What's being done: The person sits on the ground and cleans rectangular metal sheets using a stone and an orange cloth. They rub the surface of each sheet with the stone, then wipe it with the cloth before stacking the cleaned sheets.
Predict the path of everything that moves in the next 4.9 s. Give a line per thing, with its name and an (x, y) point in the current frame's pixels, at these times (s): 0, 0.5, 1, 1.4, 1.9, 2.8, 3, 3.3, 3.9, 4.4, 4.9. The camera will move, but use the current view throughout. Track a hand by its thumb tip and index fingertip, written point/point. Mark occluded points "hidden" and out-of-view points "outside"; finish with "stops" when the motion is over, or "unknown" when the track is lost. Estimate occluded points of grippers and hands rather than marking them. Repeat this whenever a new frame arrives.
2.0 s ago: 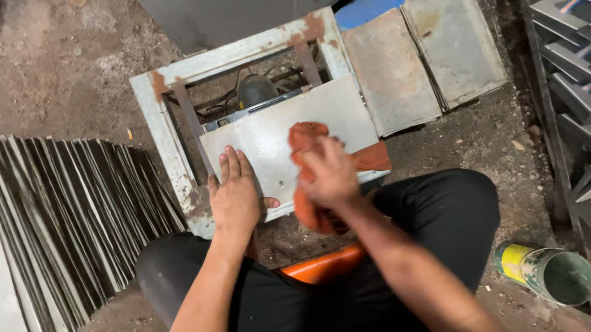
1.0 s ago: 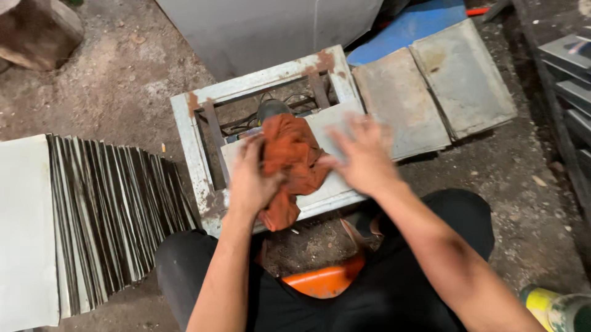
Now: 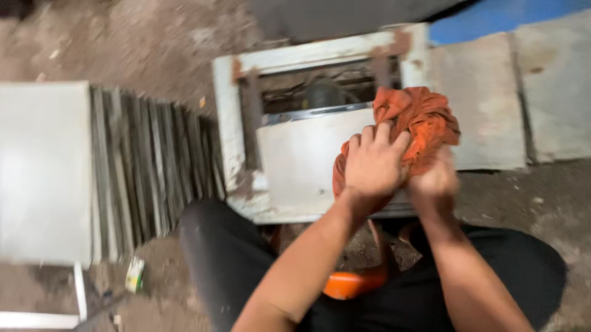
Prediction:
orange cloth: (411, 134) (267, 140) (300, 151) (298, 179) (298, 179) (298, 179) (298, 179) (298, 179) (331, 164) (342, 153) (341, 176)
metal sheet with small dark dot: (323, 166) (404, 149) (541, 136) (347, 183) (48, 192) (44, 189) (64, 177) (41, 178) stops
left hand: (391, 164)/(392, 141) (268, 157)/(237, 140) (341, 167)/(330, 161) (212, 230)/(218, 190) (49, 247)/(54, 267) (88, 250)/(100, 264) (93, 256)/(99, 272) (106, 217)/(93, 215) (280, 164)/(282, 148) (326, 140)/(332, 119) (307, 157)/(313, 158)
right hand: (417, 150)/(429, 133) (498, 135)/(501, 143) (549, 185)/(569, 184) (435, 139)/(464, 112) (84, 100)/(75, 56) (78, 82)/(84, 52) (216, 95)/(220, 75) (521, 112)/(542, 106) (376, 155)/(377, 133) (397, 155)/(407, 127) (393, 189)/(393, 158)

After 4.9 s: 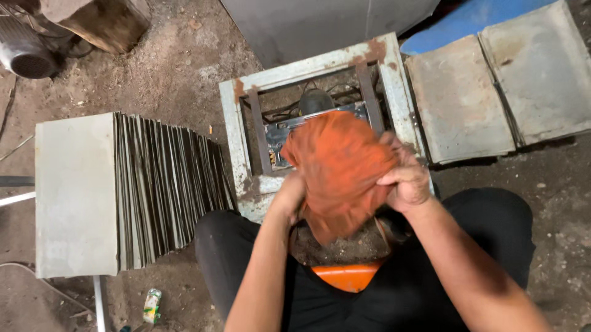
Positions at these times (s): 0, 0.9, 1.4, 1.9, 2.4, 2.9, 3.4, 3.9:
orange cloth: (340, 171) (345, 164) (347, 158) (341, 160) (265, 147) (253, 153) (238, 163) hidden
metal sheet with rust stain: (537, 74) (537, 74) (537, 74) (537, 74) (537, 74) (537, 74) (546, 69) (578, 49)
left hand: (308, 159)/(314, 162) (316, 165)/(308, 149) (307, 157)/(316, 141) (300, 149)/(327, 135) (287, 175)/(268, 139) (277, 168)/(240, 132) (255, 174)/(227, 149) (503, 36)/(501, 27)
right hand: (387, 175)/(383, 147) (371, 150)/(357, 134) (384, 129)/(374, 124) (379, 125)/(370, 135) (386, 129)/(388, 127) (542, 130)/(549, 135) (523, 133)/(538, 135) (529, 131)/(553, 123)

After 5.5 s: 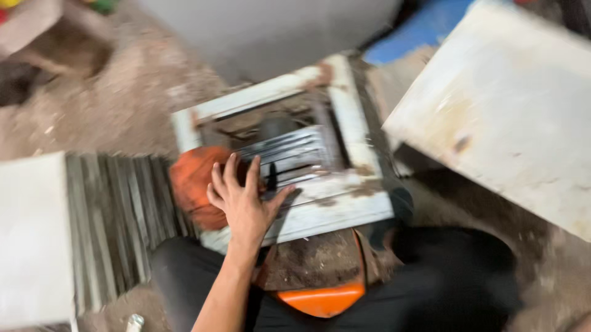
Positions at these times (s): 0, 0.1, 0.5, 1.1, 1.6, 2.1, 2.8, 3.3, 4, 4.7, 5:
orange cloth: (205, 184) (220, 178) (193, 185) (338, 182) (353, 167) (372, 139) (286, 157) (296, 181) (197, 187) (269, 160) (342, 101)
metal sheet with rust stain: hidden (477, 120) (338, 160) (320, 176) (317, 175) (312, 175) (323, 177) (324, 173) (312, 163) (302, 156) (285, 166)
left hand: (296, 185)/(257, 149) (269, 178)/(219, 146) (201, 183)/(169, 165) (345, 218)/(343, 180) (353, 185)/(361, 165) (375, 159)/(377, 136) (289, 181)/(290, 174) (293, 201)/(294, 191) (217, 201)/(189, 188) (262, 205)/(243, 168) (269, 211)/(243, 168)

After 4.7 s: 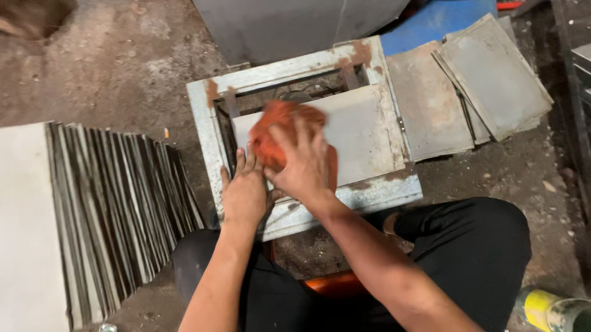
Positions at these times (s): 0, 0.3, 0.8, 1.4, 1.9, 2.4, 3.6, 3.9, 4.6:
orange cloth: (291, 143) (377, 83) (396, 87) (408, 108) (388, 75) (362, 73) (475, 111) (400, 116) (378, 134)
metal sheet with rust stain: (323, 140) (308, 149) (312, 146) (308, 146) (313, 142) (311, 149) (318, 152) (314, 157) (347, 163)
left hand: (279, 191)/(259, 151) (291, 197)/(261, 151) (290, 198)/(259, 152) (287, 199)/(257, 149) (286, 197)/(256, 149) (288, 199)/(258, 147) (313, 188)/(321, 176) (290, 213)/(249, 155) (300, 210)/(268, 160)
right hand: (272, 175)/(280, 129) (365, 100)/(393, 62) (376, 100)/(405, 59) (386, 125)/(402, 97) (377, 89)/(401, 45) (355, 96)/(366, 57) (492, 108)/(519, 89) (392, 123)/(423, 78) (359, 149)/(367, 120)

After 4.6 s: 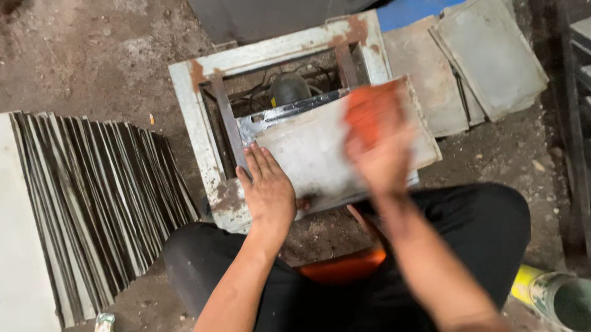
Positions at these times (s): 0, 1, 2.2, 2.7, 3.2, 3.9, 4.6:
orange cloth: (374, 118) (406, 60) (416, 93) (345, 118) (340, 122) (265, 82) (296, 82)
metal sheet with rust stain: (342, 148) (326, 149) (330, 136) (338, 129) (342, 131) (345, 136) (337, 132)
left hand: (295, 197)/(261, 146) (311, 215)/(264, 147) (287, 183)/(262, 113) (365, 151)/(361, 106) (355, 141)/(358, 117) (283, 106)/(287, 82) (310, 121)/(308, 93)
right hand: (354, 134)/(363, 104) (402, 77)/(424, 39) (404, 97)/(449, 64) (391, 120)/(424, 118) (391, 125)/(420, 129) (394, 124)/(414, 132) (392, 121)/(412, 128)

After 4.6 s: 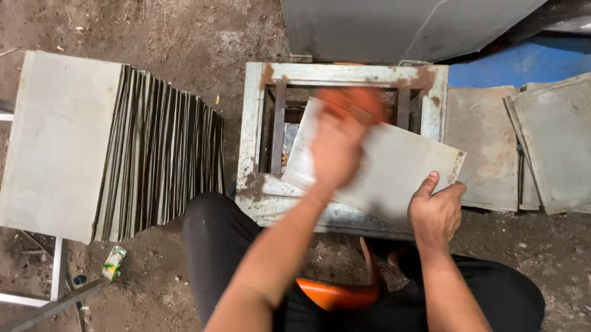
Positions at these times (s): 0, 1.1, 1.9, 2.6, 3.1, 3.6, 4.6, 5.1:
orange cloth: (351, 109) (349, 182) (349, 182) (314, 170) (284, 160) (278, 159) (295, 167) (280, 155)
metal sheet with rust stain: (374, 166) (214, 140) (91, 149) hidden hidden hidden hidden hidden
metal sheet with grimy edges: (559, 143) (559, 143) (559, 143) (559, 143) (560, 143) (561, 145) (572, 168) (495, 158)
left hand: (350, 147)/(357, 122) (139, 202)/(160, 181) (98, 222)/(104, 239) (339, 178)/(312, 139) (305, 180)/(282, 147) (300, 180)/(274, 148) (321, 179)/(297, 143) (286, 152)/(267, 122)

